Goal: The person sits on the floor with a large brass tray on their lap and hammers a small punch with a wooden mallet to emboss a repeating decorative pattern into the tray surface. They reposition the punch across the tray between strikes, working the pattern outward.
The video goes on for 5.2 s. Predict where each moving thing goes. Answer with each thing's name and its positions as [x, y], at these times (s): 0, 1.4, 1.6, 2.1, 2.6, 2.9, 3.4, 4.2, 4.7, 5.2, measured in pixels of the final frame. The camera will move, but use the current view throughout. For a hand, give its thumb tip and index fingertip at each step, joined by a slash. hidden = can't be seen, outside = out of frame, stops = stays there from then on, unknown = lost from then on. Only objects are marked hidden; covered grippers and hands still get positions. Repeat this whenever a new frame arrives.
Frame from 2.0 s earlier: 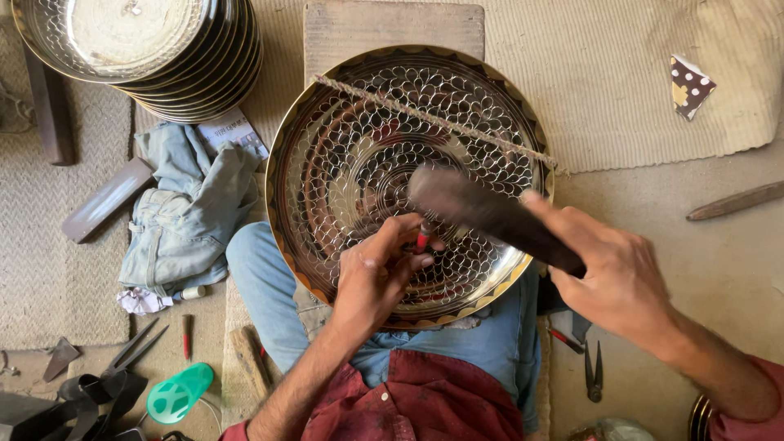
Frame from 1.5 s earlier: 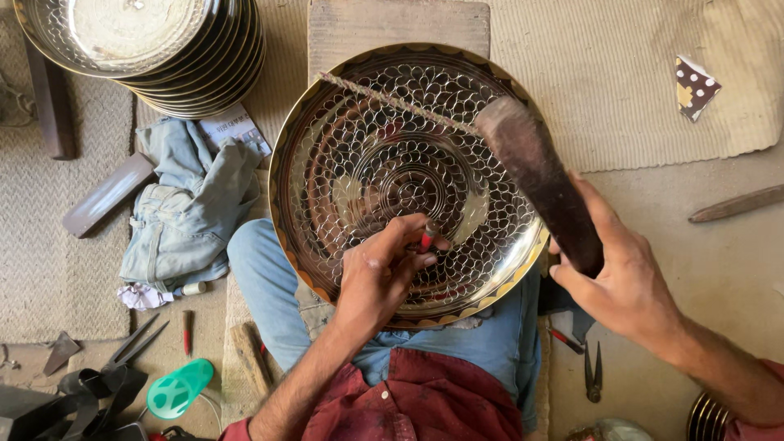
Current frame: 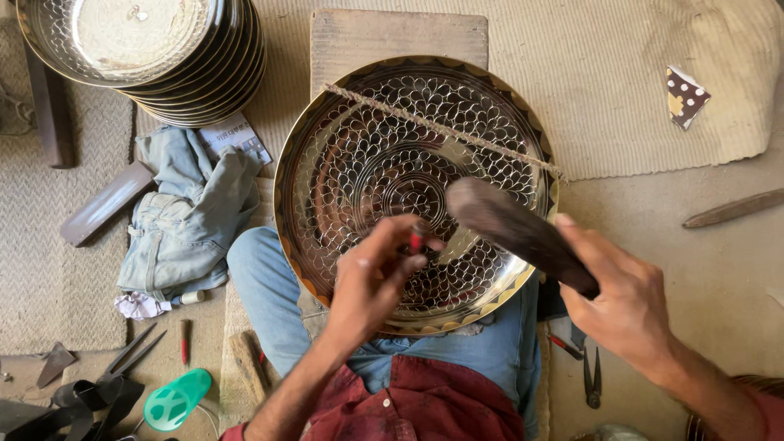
dark wooden mallet: [529, 238] [566, 338] [542, 325] [511, 298] [569, 291] [514, 299] [559, 305] [545, 318] [515, 295] [508, 278]
small red metal punch: [416, 241] [450, 287] [447, 286] [448, 285] [449, 286] [450, 285] [450, 288] [446, 273] [449, 284] [449, 275]
left hand: [417, 253]/[424, 222] [428, 297]/[475, 280] [428, 296]/[469, 276] [424, 283]/[469, 281] [423, 285]/[475, 275] [422, 287]/[471, 278] [430, 294]/[476, 278] [435, 279]/[464, 260] [440, 302]/[479, 273] [441, 292]/[466, 266]
right hand: [569, 273]/[571, 218] [525, 360]/[553, 348] [527, 359]/[551, 334] [536, 339]/[549, 295] [524, 346]/[559, 291] [543, 338]/[549, 294] [525, 348]/[553, 306] [495, 324]/[522, 319] [522, 337]/[545, 301] [536, 323]/[541, 270]

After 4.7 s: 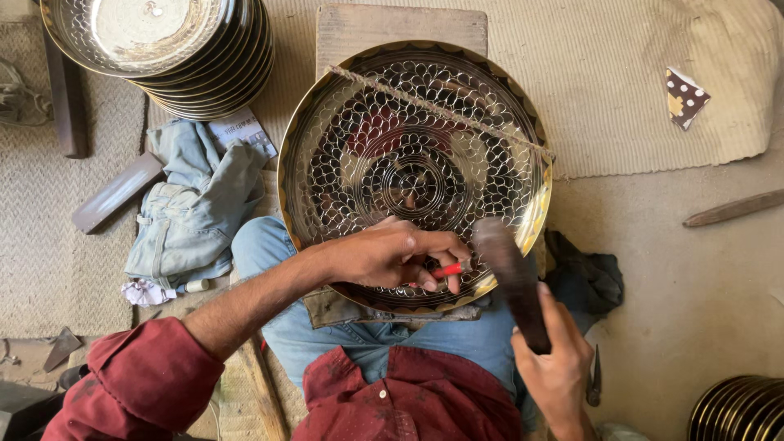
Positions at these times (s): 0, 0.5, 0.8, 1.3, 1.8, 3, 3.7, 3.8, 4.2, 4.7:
dark wooden mallet: [514, 285] [507, 269] [545, 266] [564, 261] [512, 274] [608, 249] [526, 233] [513, 236] [512, 252] [532, 239]
small red metal punch: [448, 271] [448, 263] [451, 262] [453, 264] [451, 266] [438, 254] [433, 250] [433, 249] [435, 252] [440, 249]
left hand: [440, 288]/[478, 259] [441, 280]/[465, 254] [443, 277]/[472, 251] [443, 283]/[471, 250] [436, 276]/[469, 259] [431, 275]/[445, 236] [428, 271]/[437, 232] stops
right hand: [521, 328]/[543, 291] [535, 313]/[539, 260] [525, 316]/[567, 248] [526, 315]/[560, 256] [542, 314]/[545, 264] [542, 298]/[605, 253] [545, 287]/[558, 223] [542, 291]/[549, 218] [555, 283]/[528, 221] [548, 297]/[559, 211]

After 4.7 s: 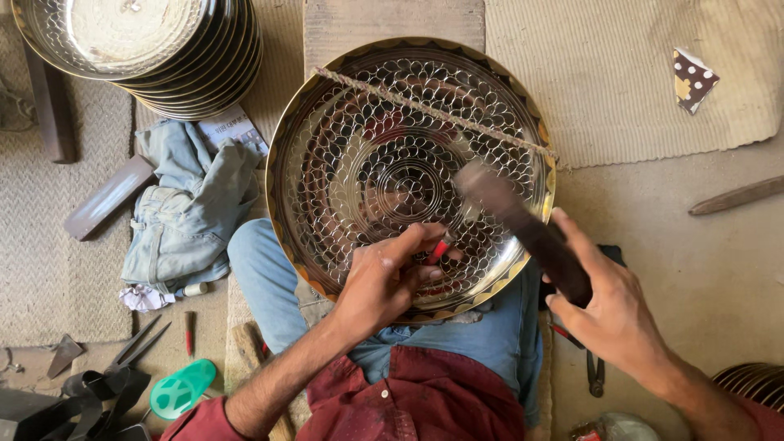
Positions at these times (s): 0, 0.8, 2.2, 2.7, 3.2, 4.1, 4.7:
dark wooden mallet: [534, 236] [524, 247] [508, 229] [563, 170] [500, 215] [522, 194] [514, 219]
small red metal punch: [440, 250] [442, 251] [425, 253] [416, 246] [418, 246] [423, 244] [426, 244]
left hand: [430, 268]/[439, 232] [430, 268]/[452, 230] [422, 267]/[427, 231] [424, 267]/[413, 230] [420, 261]/[417, 230] [423, 261]/[419, 226] [429, 261]/[425, 226]
right hand: [551, 295]/[562, 207] [568, 288]/[546, 222] [551, 268]/[521, 207] [560, 245]/[600, 153] [549, 253]/[523, 178] [558, 264]/[549, 163] [556, 255]/[528, 178]

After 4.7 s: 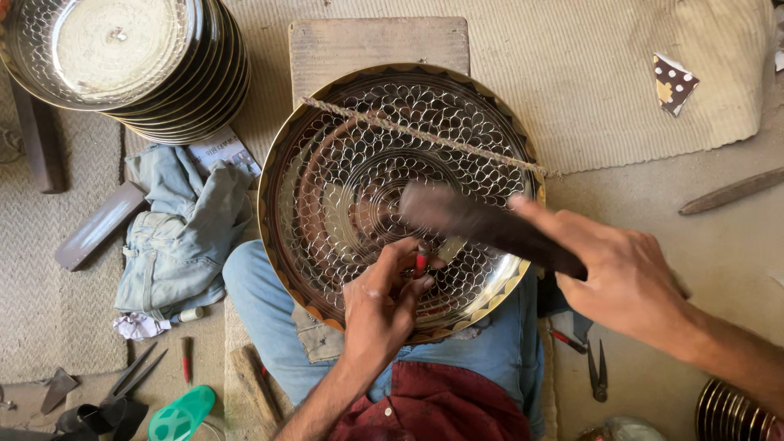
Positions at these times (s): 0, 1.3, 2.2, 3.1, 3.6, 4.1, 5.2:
dark wooden mallet: [507, 232] [524, 233] [510, 175] [494, 213] [519, 236] [493, 219] [615, 326]
small red metal punch: [421, 260] [408, 264] [403, 260] [404, 260] [405, 263] [406, 258] [418, 246]
left hand: [425, 276]/[420, 242] [420, 274]/[401, 255] [417, 273]/[398, 248] [414, 270]/[400, 244] [415, 269]/[399, 248] [416, 269]/[402, 241] [415, 264]/[427, 228]
right hand: [550, 264]/[519, 191] [573, 232]/[498, 209] [545, 237]/[531, 164] [558, 250]/[505, 187] [567, 230]/[490, 209] [559, 241]/[489, 183] [535, 315]/[573, 301]

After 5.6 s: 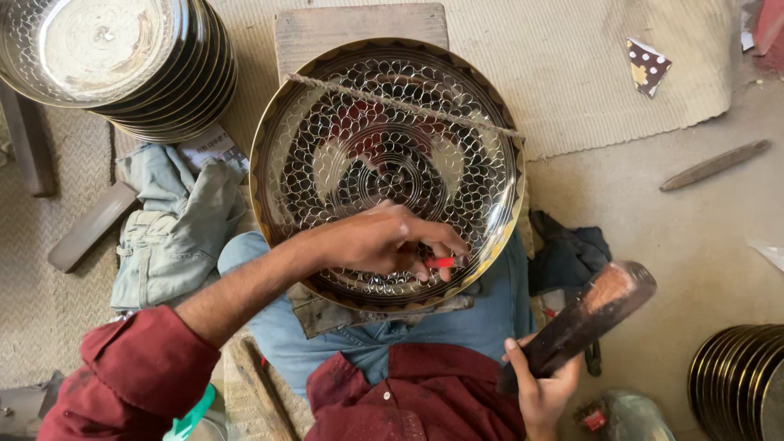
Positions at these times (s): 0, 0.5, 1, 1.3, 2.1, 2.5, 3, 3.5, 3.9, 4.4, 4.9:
dark wooden mallet: [581, 322] [648, 381] [501, 301] [551, 294] [547, 298] [533, 300] [560, 298] [552, 300] [605, 321] [506, 284] [559, 269]
small red metal punch: [443, 262] [443, 272] [441, 274] [443, 276] [445, 278] [445, 277] [447, 276] [452, 255] [450, 272] [448, 270] [451, 265]
left hand: [427, 267]/[471, 250] [424, 288]/[468, 266] [427, 290]/[466, 272] [423, 291]/[466, 273] [425, 289]/[471, 276] [426, 288]/[474, 274] [428, 289]/[471, 274] [421, 264]/[470, 247] [429, 287]/[472, 268] [431, 287]/[474, 266] [435, 284]/[473, 257]
right hand: [512, 344]/[541, 333] [549, 361]/[639, 360] [520, 336]/[536, 306] [516, 330]/[550, 291] [528, 326]/[555, 288] [532, 328]/[562, 292] [536, 322]/[561, 289] [514, 320]/[542, 305] [526, 322]/[591, 307] [511, 325]/[534, 296] [521, 314]/[566, 264]

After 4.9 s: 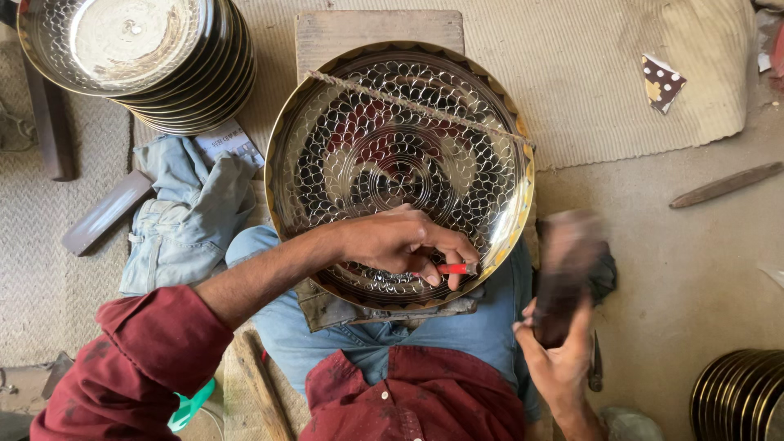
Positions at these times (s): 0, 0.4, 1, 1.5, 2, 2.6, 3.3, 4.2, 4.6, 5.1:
dark wooden mallet: [564, 279] [568, 274] [553, 284] [566, 285] [558, 301] [648, 363] [517, 284] [571, 286] [541, 284] [560, 309]
small red metal punch: [456, 268] [457, 268] [458, 269] [458, 270] [461, 237] [461, 261] [458, 264] [465, 266] [464, 260] [446, 283]
left hand: [438, 287]/[478, 261] [437, 279]/[474, 259] [437, 279]/[479, 261] [434, 280]/[477, 265] [449, 249]/[487, 228] [439, 277]/[481, 254] [434, 273]/[467, 266] [443, 273]/[488, 265] [431, 253]/[487, 251] [430, 308]/[473, 285]
right hand: [523, 323]/[571, 275] [524, 324]/[563, 274] [530, 328]/[557, 277] [532, 322]/[571, 278] [508, 330]/[540, 312] [552, 344]/[633, 343] [539, 313]/[558, 278] [535, 322]/[563, 287] [547, 319]/[564, 290] [503, 331]/[525, 323]

